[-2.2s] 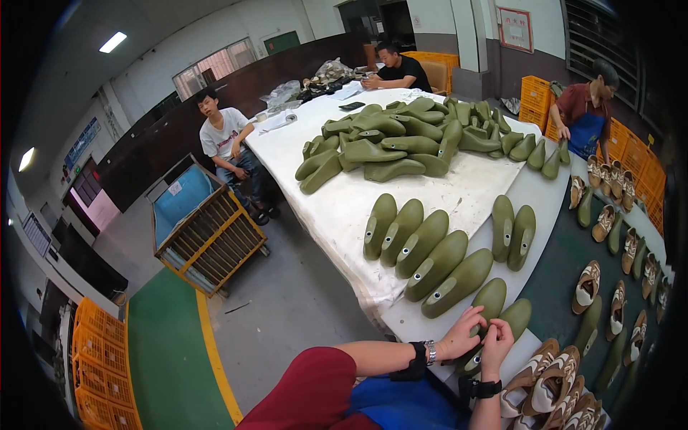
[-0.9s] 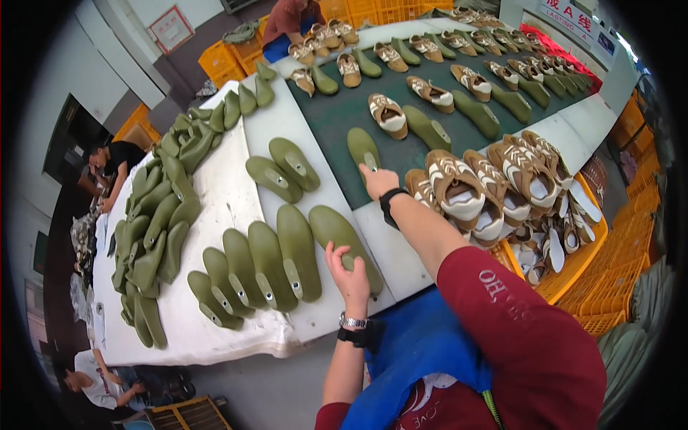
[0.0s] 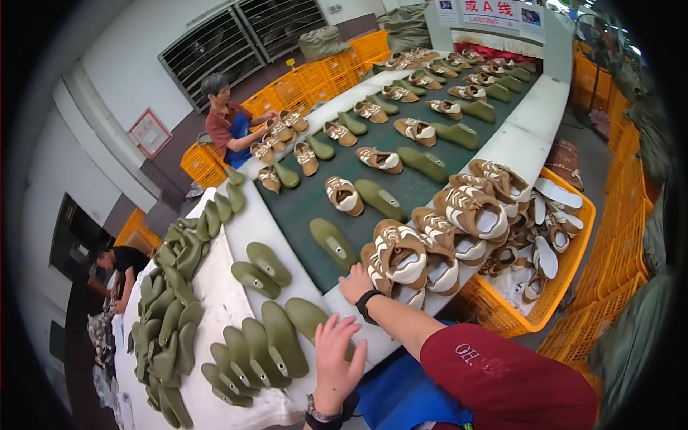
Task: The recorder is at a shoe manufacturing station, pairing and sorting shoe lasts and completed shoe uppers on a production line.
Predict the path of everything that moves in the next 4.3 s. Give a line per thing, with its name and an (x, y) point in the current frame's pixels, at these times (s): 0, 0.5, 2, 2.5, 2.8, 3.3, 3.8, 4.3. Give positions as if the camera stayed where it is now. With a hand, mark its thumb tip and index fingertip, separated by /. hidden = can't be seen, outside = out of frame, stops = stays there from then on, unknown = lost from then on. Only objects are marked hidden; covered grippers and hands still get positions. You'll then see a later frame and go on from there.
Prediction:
right hand: (342, 284)/(346, 278) (351, 274)/(352, 268) (348, 277)/(346, 274) (343, 287)/(340, 281) (346, 289)/(343, 282) (352, 279)/(350, 274) (361, 265)/(355, 252) (355, 270)/(346, 260)

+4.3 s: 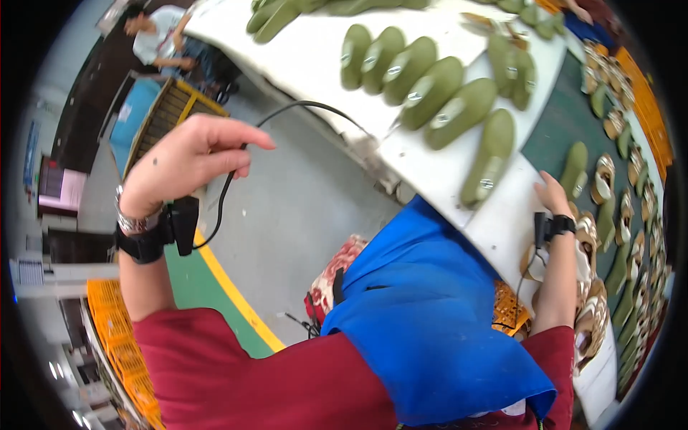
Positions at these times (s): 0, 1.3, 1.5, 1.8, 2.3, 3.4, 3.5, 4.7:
brown and white shoe upper: (583, 249) (583, 249) (583, 249) (587, 247) (600, 196) (582, 124) (584, 123) (595, 150)
left hand: (241, 162)/(261, 153) (647, 142)/(651, 138) (557, 182)/(562, 177) (507, 194)/(516, 180) (515, 191)/(524, 173) (484, 199)/(489, 192) (484, 196)/(488, 191) (484, 165)/(482, 156)
right hand: (537, 185)/(542, 172) (540, 159)/(516, 141) (550, 246)/(562, 226) (566, 267)/(579, 258) (580, 257)/(590, 250) (578, 143)/(580, 129) (580, 141)/(581, 128) (497, 365)/(494, 364)

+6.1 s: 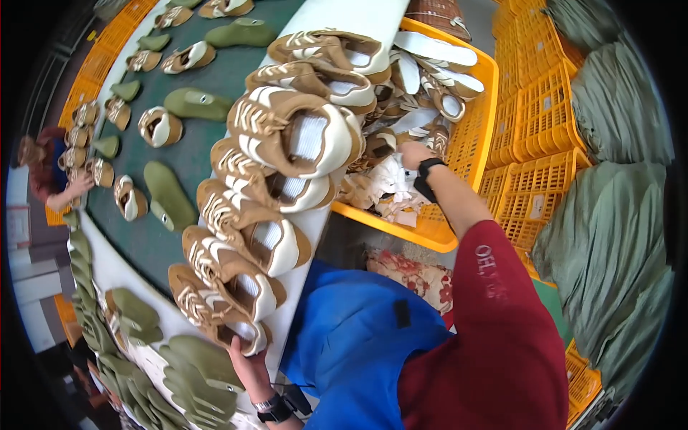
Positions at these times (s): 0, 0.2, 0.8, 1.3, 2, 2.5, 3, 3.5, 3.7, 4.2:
brown and white shoe upper: (387, 145) (384, 143) (401, 154) (419, 156) (188, 388) (172, 377) (166, 375) (165, 370) (165, 373) (177, 369)
left hand: (232, 339)/(232, 327) (230, 344)/(227, 332) (234, 351)/(230, 341) (234, 346)/(228, 335) (225, 400)/(194, 372) (205, 392)/(183, 390) (192, 395)/(181, 395) (196, 390)/(174, 385) (199, 389)/(176, 382) (205, 386)/(194, 383)
right hand: (406, 157)/(402, 157) (390, 158)/(387, 154) (406, 167)/(404, 162) (458, 145)/(450, 158) (275, 418)/(254, 416) (201, 383)/(185, 390) (202, 378)/(189, 390) (199, 376)/(187, 385) (188, 368)/(173, 374) (186, 350)/(166, 343)

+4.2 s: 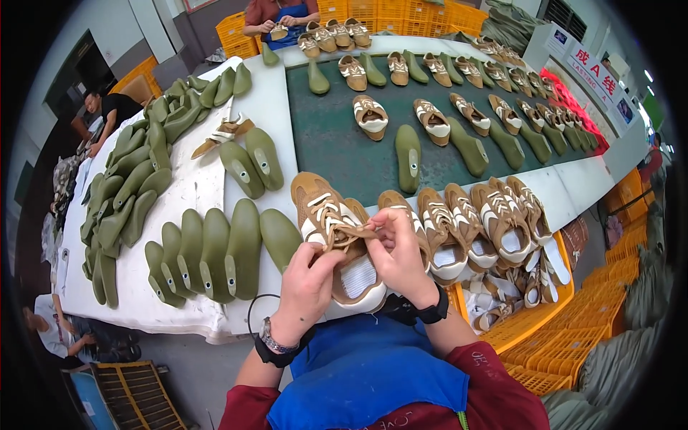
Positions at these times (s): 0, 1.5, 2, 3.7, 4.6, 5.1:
green shoe last: (282, 239) (292, 246) (327, 168) (370, 154) stops
brown and white shoe upper: (337, 236) (414, 225) (405, 229) (320, 130) (329, 117) (329, 117)
left hand: (330, 269)/(341, 258) (295, 281)/(276, 253) (335, 181)/(328, 162) (318, 306)/(306, 287) (322, 310)/(311, 295) (320, 305)/(310, 291)
right hand: (371, 240)/(374, 220) (411, 278)/(427, 266) (408, 284)/(425, 274) (313, 135)/(315, 128) (249, 134)/(245, 133) (263, 120)/(257, 123)

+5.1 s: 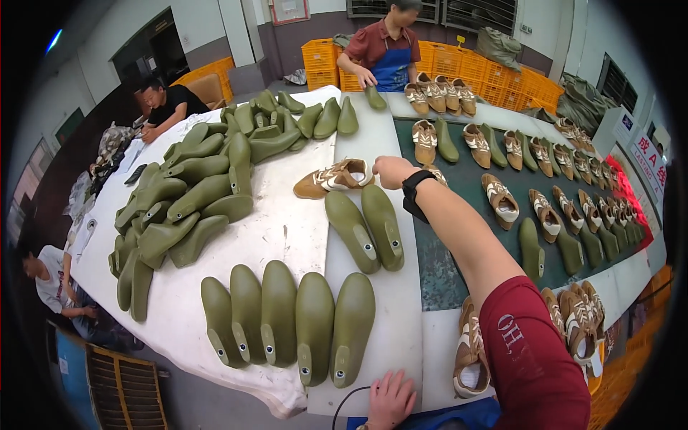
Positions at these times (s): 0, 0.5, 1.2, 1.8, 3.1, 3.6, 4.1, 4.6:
brown and white shoe upper: (335, 177) (345, 152) (498, 377) (523, 395) (507, 389) (486, 382) (464, 392) (464, 391)
left hand: (414, 395)/(409, 381) (416, 400)/(411, 387) (474, 386)/(451, 335) (474, 391)/(465, 359) (466, 384)/(481, 375) (464, 383)/(473, 366) (454, 379)/(454, 367) (450, 379)/(458, 359)
right hand: (389, 177)/(378, 178) (370, 168)/(367, 166) (508, 396)/(510, 390) (507, 382)/(519, 363) (501, 377)/(507, 363) (489, 368)/(496, 348) (474, 377)/(471, 364) (470, 372)/(464, 358)

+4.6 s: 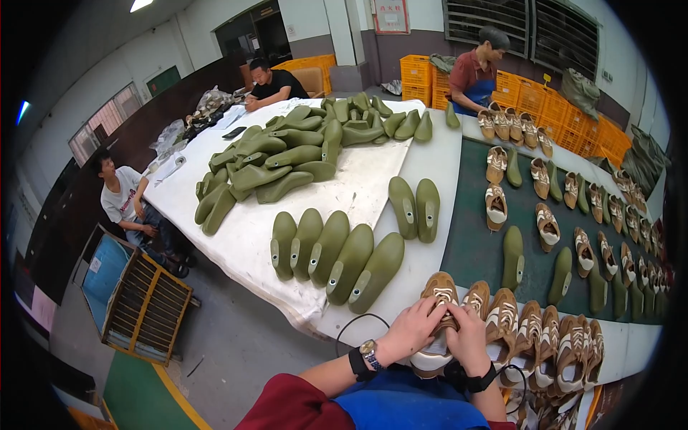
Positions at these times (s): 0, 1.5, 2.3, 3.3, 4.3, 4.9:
green shoe last: (376, 272) (449, 252) (462, 235) (481, 249) stops
brown and white shoe upper: (436, 319) (446, 313) (452, 312) (432, 267) (492, 317) (492, 317)
left hand: (434, 328)/(444, 305) (426, 274)/(427, 248) (456, 244)/(451, 226) (418, 293)/(428, 288) (430, 317)/(442, 317) (445, 312)/(459, 312)
right hand: (452, 326)/(449, 307) (460, 331)/(466, 307) (458, 334)/(471, 311) (431, 331)/(439, 302) unknown

